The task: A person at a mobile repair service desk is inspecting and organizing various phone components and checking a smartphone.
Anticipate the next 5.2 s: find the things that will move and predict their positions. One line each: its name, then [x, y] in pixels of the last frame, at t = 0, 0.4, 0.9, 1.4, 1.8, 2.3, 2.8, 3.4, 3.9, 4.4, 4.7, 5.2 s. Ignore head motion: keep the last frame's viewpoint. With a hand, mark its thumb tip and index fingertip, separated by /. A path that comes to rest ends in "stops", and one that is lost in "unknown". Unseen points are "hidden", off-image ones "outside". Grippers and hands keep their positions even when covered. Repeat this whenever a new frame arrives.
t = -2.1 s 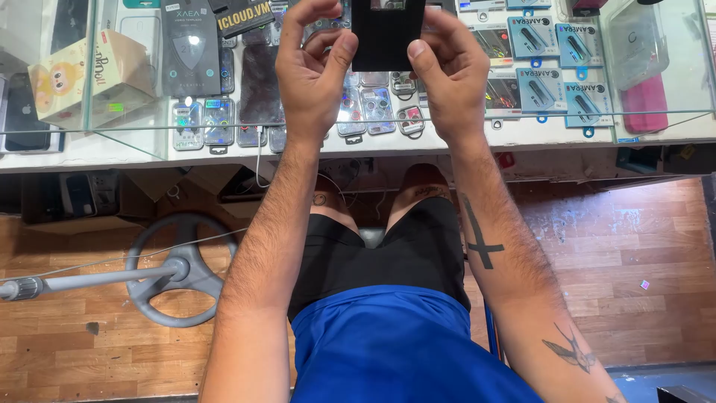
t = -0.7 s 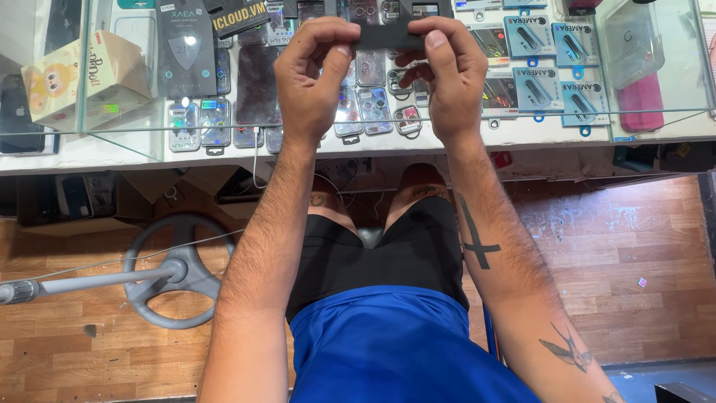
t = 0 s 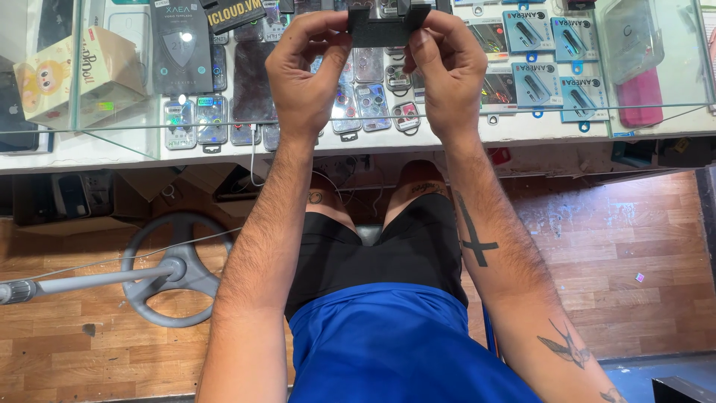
small black notched plastic plate: [385, 27] [381, 33] [384, 26] [377, 30] [383, 28] [376, 31] [377, 30] [381, 28] [377, 30] [375, 52] [383, 33] hidden
left hand: [347, 34]/[345, 18] [342, 34]/[349, 29] [347, 35]/[338, 11] [340, 34]/[314, 7] [343, 35]/outside [341, 32]/[320, 6] [332, 31]/[317, 7] [342, 36]/[322, 5] [342, 36]/[314, 3] [341, 35]/[323, 8] [345, 34]/[343, 19] [345, 39]/[347, 59]
right hand: [417, 32]/[412, 20] [419, 32]/[408, 27] [412, 32]/[414, 21] [410, 38]/[420, 14] [412, 33]/[411, 22] [410, 39]/[429, 3] [424, 32]/[407, 24] [415, 33]/[410, 23] [407, 40]/[421, 9] [406, 39]/[404, 32] [415, 35]/[411, 26] [375, 179]/[379, 184]

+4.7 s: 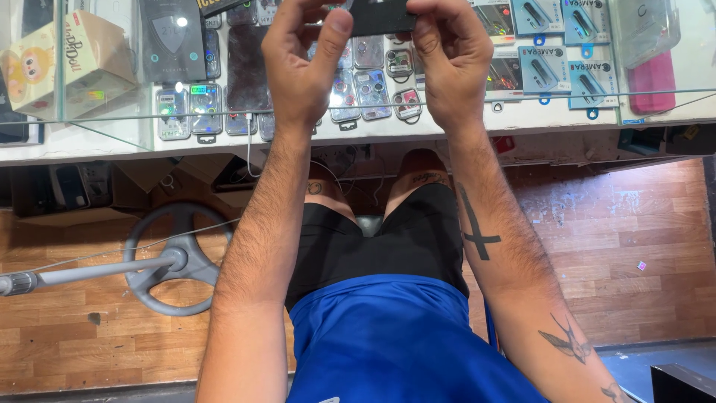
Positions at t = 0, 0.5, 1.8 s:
small black notched plastic plate: [383, 15] hidden [373, 2]
left hand: [342, 16]/outside [343, 22]/[344, 43] [365, 19]/[362, 5]
right hand: [418, 17]/[414, 7] [375, 172]/[379, 176] [376, 194]/[386, 161]

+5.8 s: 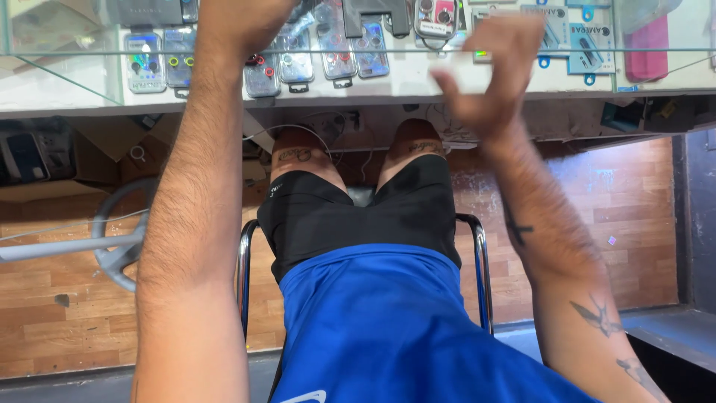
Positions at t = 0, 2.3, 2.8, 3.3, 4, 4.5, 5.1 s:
clear watch case with silver rim: hidden hidden hidden hidden hidden [394, 129] [304, 23]
left hand: [331, 3]/outside outside unknown

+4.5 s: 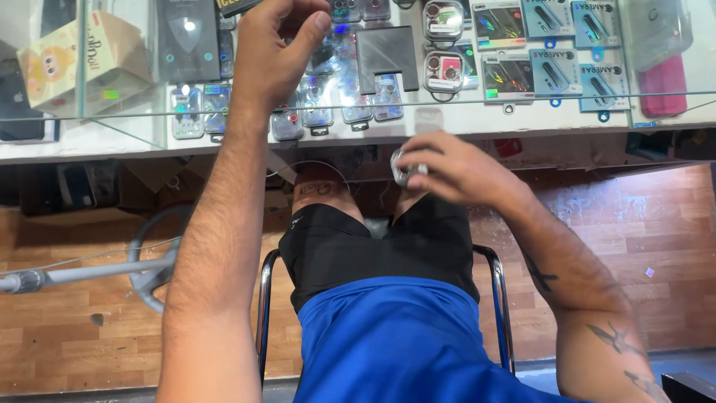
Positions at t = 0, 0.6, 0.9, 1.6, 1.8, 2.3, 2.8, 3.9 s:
clear watch case with silver rim: [407, 167] [325, 78] stops
left hand: [326, 17]/[329, 10] outside/[294, 6] [292, 0]/[299, 11] outside/[306, 4] outside/[309, 4] [310, 1]/[315, 11] [310, 3]/[314, 14] outside/[279, 39]
right hand: [412, 180]/[397, 158] [314, 95]/[325, 78] [313, 100]/[318, 75] [462, 34]/[431, 36] [470, 13]/outside outside outside [367, 106]/[360, 74]

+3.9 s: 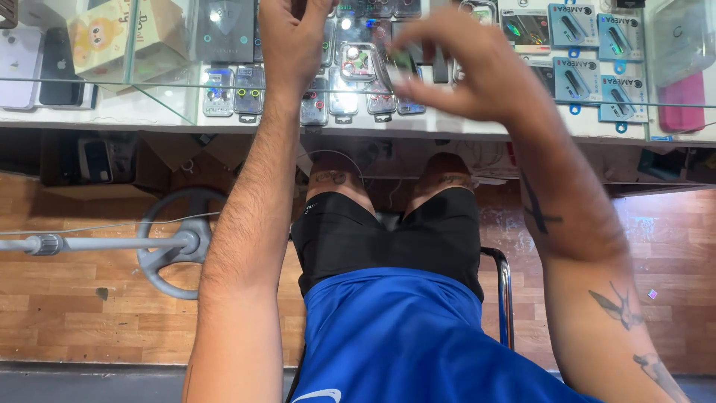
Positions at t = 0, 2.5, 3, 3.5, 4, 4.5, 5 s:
clear watch case with dark rim and green insert: [394, 62] outside stops
left hand: outside/[316, 21] outside outside outside outside outside outside
right hand: [395, 88]/[393, 56] outside unknown

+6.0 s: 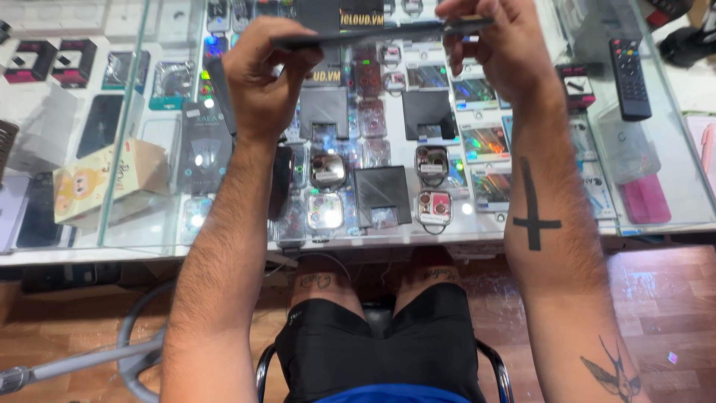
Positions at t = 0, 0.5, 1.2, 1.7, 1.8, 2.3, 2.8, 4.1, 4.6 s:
long black plate with gold ICLOUD.VM lettering: [383, 32] [356, 17] [376, 30] [390, 15] [407, 14] [378, 13] [377, 11] [377, 9] [368, 29]
left hand: [318, 43]/[314, 41] [295, 26]/outside [318, 44]/[295, 77] [312, 60]/outside [328, 68]/outside [288, 33]/[287, 34] [292, 27]/outside [287, 32]/[285, 8] [281, 27]/[266, 2]
right hand: [487, 8]/[446, 13] [439, 21]/outside [455, 6]/outside outside outside [460, 4]/[453, 18] outside [474, 20]/outside [451, 14]/outside

